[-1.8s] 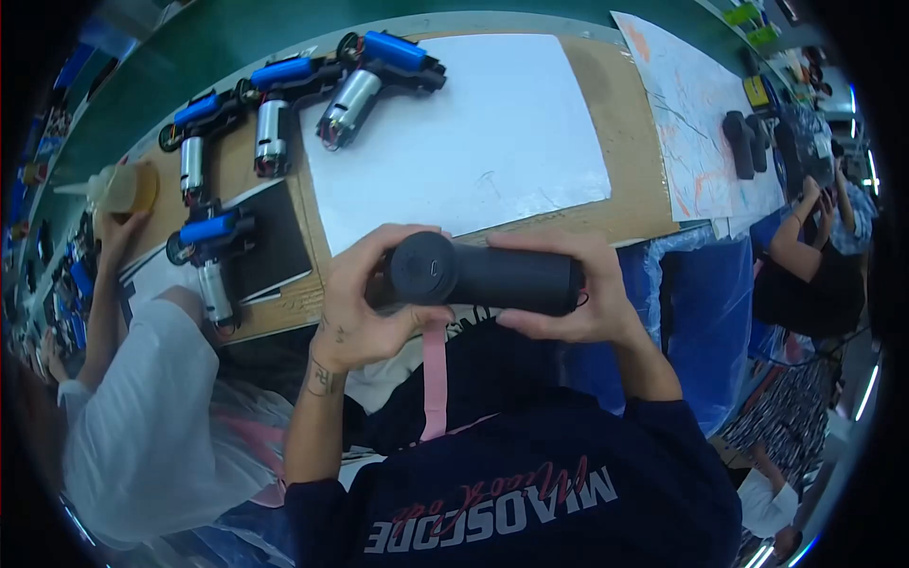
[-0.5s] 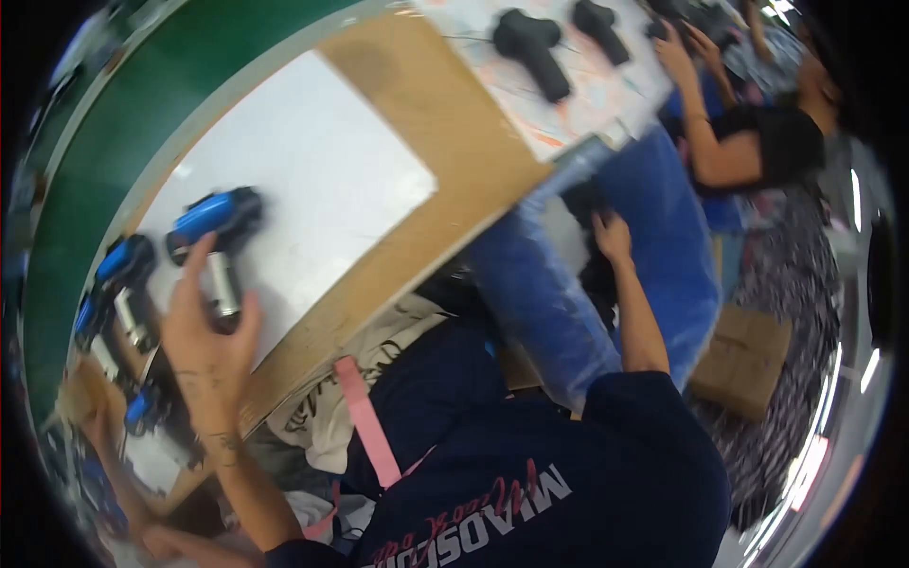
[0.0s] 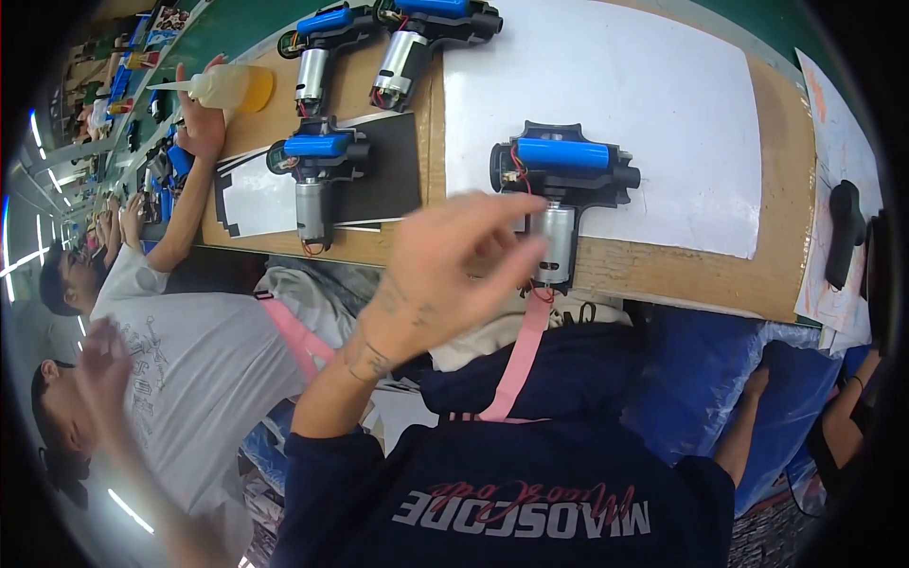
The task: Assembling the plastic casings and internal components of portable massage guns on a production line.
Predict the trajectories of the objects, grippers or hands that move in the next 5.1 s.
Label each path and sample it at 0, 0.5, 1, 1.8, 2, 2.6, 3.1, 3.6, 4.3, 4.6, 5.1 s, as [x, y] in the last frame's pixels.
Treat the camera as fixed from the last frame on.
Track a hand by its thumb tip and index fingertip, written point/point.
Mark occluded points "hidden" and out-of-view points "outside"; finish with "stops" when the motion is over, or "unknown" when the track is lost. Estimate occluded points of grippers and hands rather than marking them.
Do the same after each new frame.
massage gun body with motor and blue battery: [558, 185] [564, 201] [555, 212] [559, 202] [543, 202] [554, 206] [563, 202] [543, 213] [543, 213] [667, 199] [769, 184]
black plastic casing half: hidden [816, 394] [739, 162] [714, 163] [587, 200] [571, 202] [542, 206] [542, 206] [542, 206] [667, 199] [770, 184]
left hand: [527, 267]/[540, 202] [498, 194]/[508, 147] [512, 196]/[523, 146] [512, 193]/[516, 142] [509, 193]/[517, 141] [517, 185]/[522, 144] [514, 165]/[542, 135] [490, 140]/[531, 112] [489, 159]/[519, 141] [483, 171]/[510, 152] [466, 162]/[487, 148]
right hand: [751, 362]/[762, 358] [836, 431]/[844, 390] [753, 259]/[783, 208] [706, 260]/[709, 91] [606, 288]/[571, 128] [607, 287]/[549, 145] [564, 169]/[584, 135] [576, 223]/[614, 254] [613, 265]/[629, 299] [688, 242]/[713, 219] [774, 235]/[741, 212]

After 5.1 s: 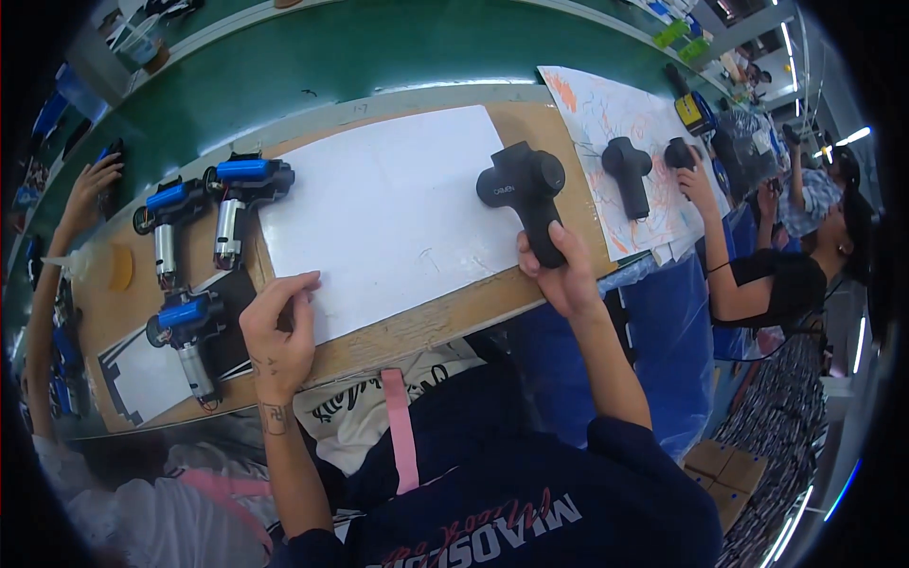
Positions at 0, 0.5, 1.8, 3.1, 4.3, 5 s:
massage gun body with motor and blue battery: [527, 192] [542, 188] [625, 171] stops
black plastic casing half: [527, 192] [542, 188] [625, 171] stops
massage gun body with motor and blue battery: [239, 199] [239, 199] [255, 216] [370, 268] [367, 266] [373, 275]
black plastic casing half: hidden hidden [589, 303] [465, 252] [453, 264] [365, 278]
left hand: [299, 293]/[311, 276] [290, 293]/[299, 278] [252, 267]/[237, 187] [324, 288]/[317, 244] [357, 322]/[319, 231] [340, 292]/[329, 247]
right hand: [557, 222]/[525, 224] [560, 223]/[547, 207] [575, 313]/[600, 302] [469, 230]/[457, 168] [493, 325]/[432, 222] [419, 338]/[343, 236]

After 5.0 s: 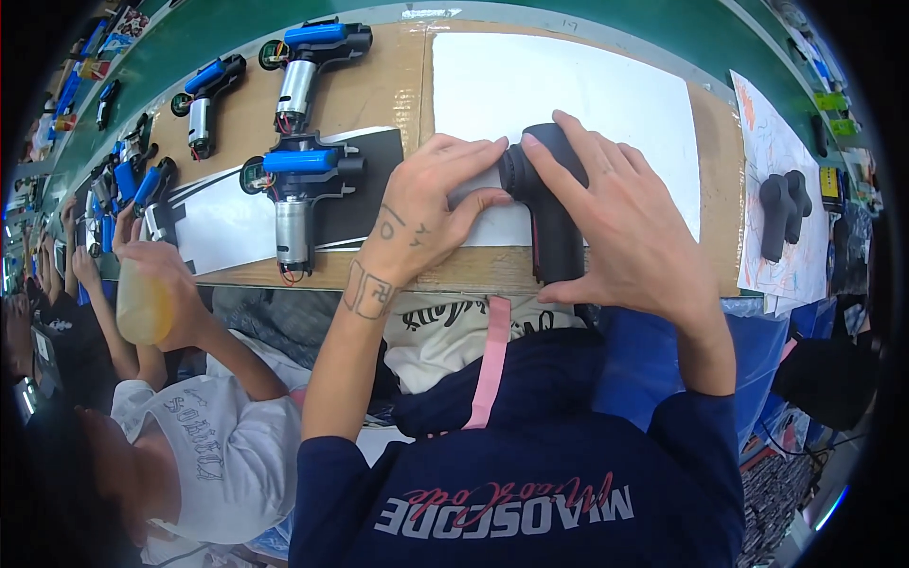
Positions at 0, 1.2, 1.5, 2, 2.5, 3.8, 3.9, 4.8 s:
massage gun body with motor and blue battery: [548, 192] [530, 203] [530, 203] [530, 203] [613, 216] [763, 159] stops
black plastic casing half: [554, 192] [530, 203] [530, 203] [530, 203] [613, 216] [763, 159] stops
massage gun body with motor and blue battery: [298, 189] [298, 189] [298, 189] [298, 189] [298, 189] [298, 189] [344, 162] [482, 181]
left hand: [499, 196]/[507, 143] [450, 150]/[494, 107] [443, 150]/[479, 109] [456, 160]/[491, 118] [532, 225]/[555, 160] [290, 227]/[251, 182] [297, 220]/[260, 172] [439, 222]/[434, 171]
right hand: [565, 278]/[538, 137] [530, 82]/[564, 146] [576, 274]/[639, 297] [531, 259]/[564, 284] [665, 264]/[636, 195] [786, 273]/[775, 284] [769, 303]/[756, 317] [742, 344]/[743, 339]

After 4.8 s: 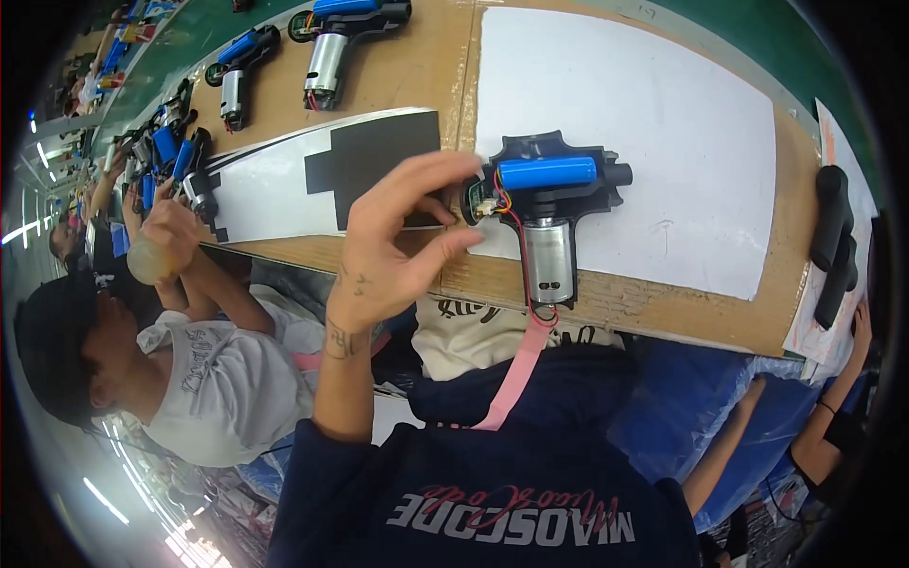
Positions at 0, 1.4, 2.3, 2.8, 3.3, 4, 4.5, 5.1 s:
massage gun body with motor and blue battery: [547, 209] [583, 211] [586, 216] [583, 216] [605, 239] [608, 232] [601, 244] [623, 217]
black plastic casing half: hidden [675, 241] [665, 248] [683, 249] [616, 247] [611, 234] [602, 250] [623, 220]
left hand: [476, 230]/[477, 171] [516, 205]/[535, 149] [525, 205]/[541, 149] [512, 204]/[533, 143] [540, 231]/[558, 180] [549, 234]/[553, 181] [551, 222]/[554, 171] [555, 229]/[562, 177]
right hand: [746, 367]/[748, 363] [575, 335]/[571, 315] [651, 299]/[679, 191] [661, 324]/[691, 192] [611, 320]/[607, 188] [626, 302]/[624, 181] [595, 180]/[632, 246] [562, 332]/[609, 347]

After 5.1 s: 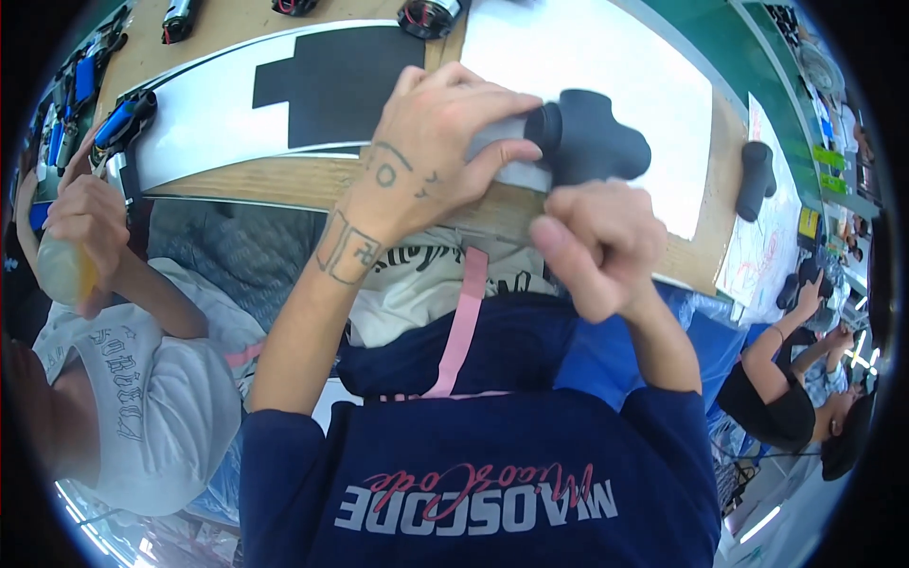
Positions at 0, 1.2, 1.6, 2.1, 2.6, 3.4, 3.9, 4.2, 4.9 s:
massage gun body with motor and blue battery: [589, 151] [667, 223] [622, 211] [588, 216] [574, 216] [822, 241] [767, 236] [796, 228] [775, 209]
black plastic casing half: [592, 148] [642, 215] [608, 208] [585, 215] [572, 216] [809, 233] [760, 233] [793, 225] [775, 209]
massage gun body with motor and blue battery: [430, 14] [430, 14] [430, 14] [430, 14] [430, 14] [430, 14] [430, 14] outside [518, 87]
left hand: [522, 157]/[533, 107] [552, 235]/[546, 155] [534, 136]/[521, 143] [514, 105]/[483, 140] [504, 104]/[486, 137] [481, 104]/[474, 134] [376, 27]/[362, 11] [448, 9]/outside [506, 131]/[516, 45]
right hand: [536, 245]/[584, 265] [618, 244]/[646, 179] [579, 244]/[590, 192] [541, 260]/[568, 198] [531, 260]/[566, 213] [756, 242]/[722, 240] [704, 247]/[679, 257] [755, 212]/[730, 225] [660, 327]/[651, 315]

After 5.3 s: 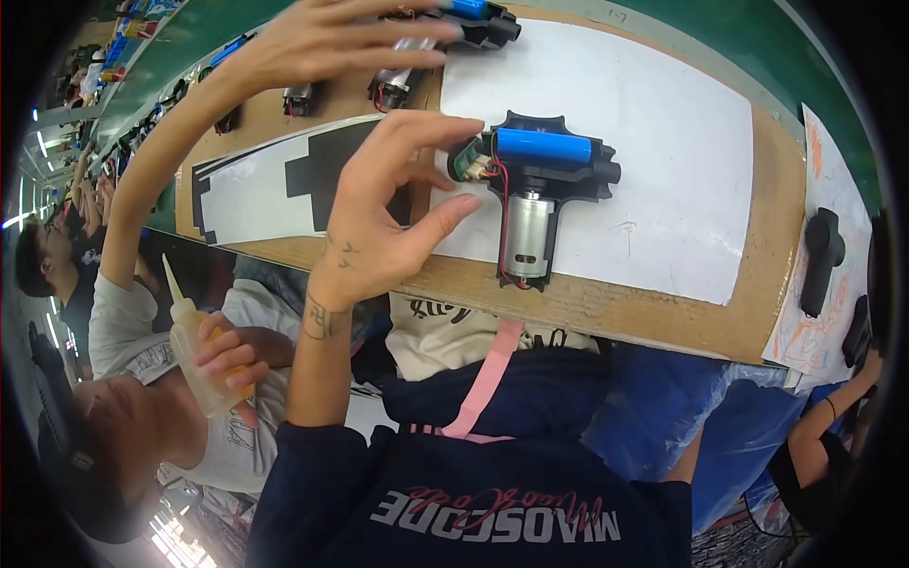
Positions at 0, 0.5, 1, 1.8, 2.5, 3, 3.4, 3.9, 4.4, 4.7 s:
massage gun body with motor and blue battery: [537, 182] [545, 180] [553, 187] [549, 207] [547, 227] [541, 233] [550, 237] [531, 241] [501, 242] [507, 241]
black plastic casing half: hidden [750, 447] [755, 359] [648, 241] [537, 241] [542, 235] [568, 238] [525, 240] [497, 242] [508, 238]
left hand: [472, 196]/[472, 128] [473, 180]/[480, 134] [510, 159]/[516, 125] [513, 186]/[525, 133] [514, 215]/[527, 161] [508, 209]/[530, 161] [511, 214]/[537, 172] [517, 208]/[549, 164] [514, 185]/[547, 155] [506, 168]/[532, 140]
right hand: [708, 363]/[705, 352] [742, 447]/[749, 424] [729, 361]/[782, 288] [638, 302]/[655, 167] [576, 307]/[571, 143] [576, 327]/[552, 174] [586, 368]/[605, 228] [572, 298]/[589, 139] [549, 162]/[557, 187] [583, 292]/[570, 290]

